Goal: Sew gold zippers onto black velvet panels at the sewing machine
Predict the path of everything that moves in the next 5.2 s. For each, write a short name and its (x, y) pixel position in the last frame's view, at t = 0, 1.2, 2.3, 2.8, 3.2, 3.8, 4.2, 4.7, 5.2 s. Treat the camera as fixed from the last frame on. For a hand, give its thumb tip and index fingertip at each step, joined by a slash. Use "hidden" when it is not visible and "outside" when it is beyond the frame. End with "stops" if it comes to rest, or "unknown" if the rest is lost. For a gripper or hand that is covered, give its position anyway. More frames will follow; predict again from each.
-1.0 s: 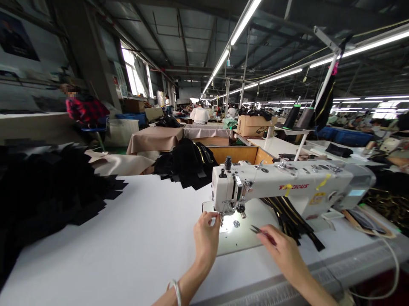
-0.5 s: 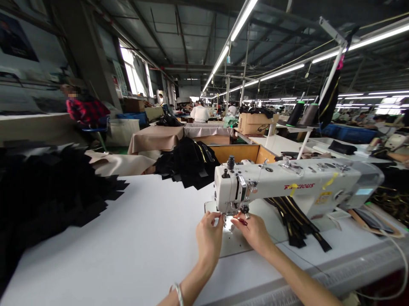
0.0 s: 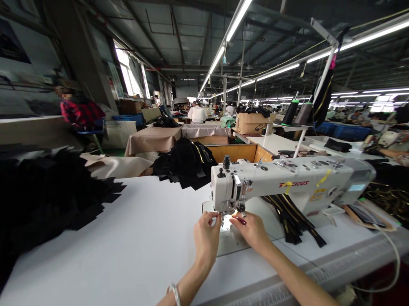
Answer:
pink-handled thread snips: (240, 220) (249, 219) (257, 224) stops
black sewing thread: (221, 214) (223, 214) (228, 218) (222, 220) stops
left hand: (221, 214)/(221, 221) (219, 215)/(222, 220) (224, 226)/(230, 223) (218, 219)/(221, 225) (215, 222)/(220, 227) stops
right hand: (232, 215)/(233, 223) (243, 213)/(243, 214) (231, 225)/(230, 228) (227, 219)/(228, 215) (236, 214)/(235, 215) (242, 213)/(242, 217) (243, 214)/(242, 218) (241, 213)/(241, 217) (231, 217)/(231, 218)

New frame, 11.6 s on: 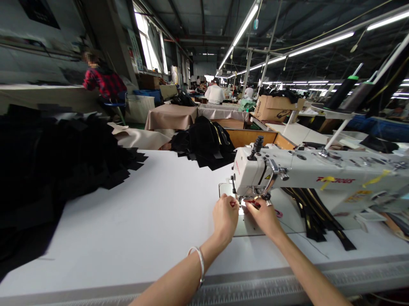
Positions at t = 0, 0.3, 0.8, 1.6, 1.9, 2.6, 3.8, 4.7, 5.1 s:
pink-handled thread snips: (279, 214) (279, 214) (279, 214) (279, 214) (279, 214) (279, 214) (279, 214) (262, 215) (263, 214)
black sewing thread: (239, 203) (239, 203) (239, 203) (239, 203) (239, 203) (239, 203) (246, 207) (247, 211) (242, 205)
left hand: (231, 205)/(237, 211) (230, 205)/(236, 211) (231, 203)/(237, 209) (232, 204)/(237, 210) (231, 204)/(237, 210) (231, 203)/(237, 210) (242, 219)/(248, 223) (242, 213)/(247, 217) (235, 210)/(242, 214)
right hand: (248, 202)/(247, 202) (248, 202)/(247, 202) (249, 202)/(247, 203) (249, 202)/(247, 201) (249, 202)/(247, 201) (248, 203)/(247, 202) (247, 201)/(245, 206) (268, 218)/(259, 212) (290, 211)/(285, 219)

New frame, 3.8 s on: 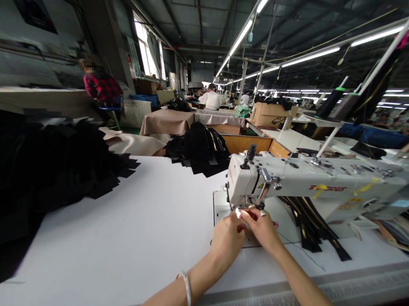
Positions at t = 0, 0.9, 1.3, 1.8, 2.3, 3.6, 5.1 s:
pink-handled thread snips: (275, 224) (257, 225) (258, 224) (260, 222) (261, 220) (261, 220) hidden
black sewing thread: (241, 217) (242, 220) (237, 214) (238, 216) (233, 211) stops
left hand: (237, 230)/(243, 234) (237, 223)/(242, 228) (230, 220)/(236, 224) (231, 220)/(237, 223) (225, 213)/(231, 219) stops
right hand: (242, 210)/(240, 215) (263, 228)/(254, 222) (285, 220)/(281, 229) (247, 222)/(249, 228) (253, 217)/(256, 216) (254, 218)/(256, 216) (238, 211)/(240, 219)

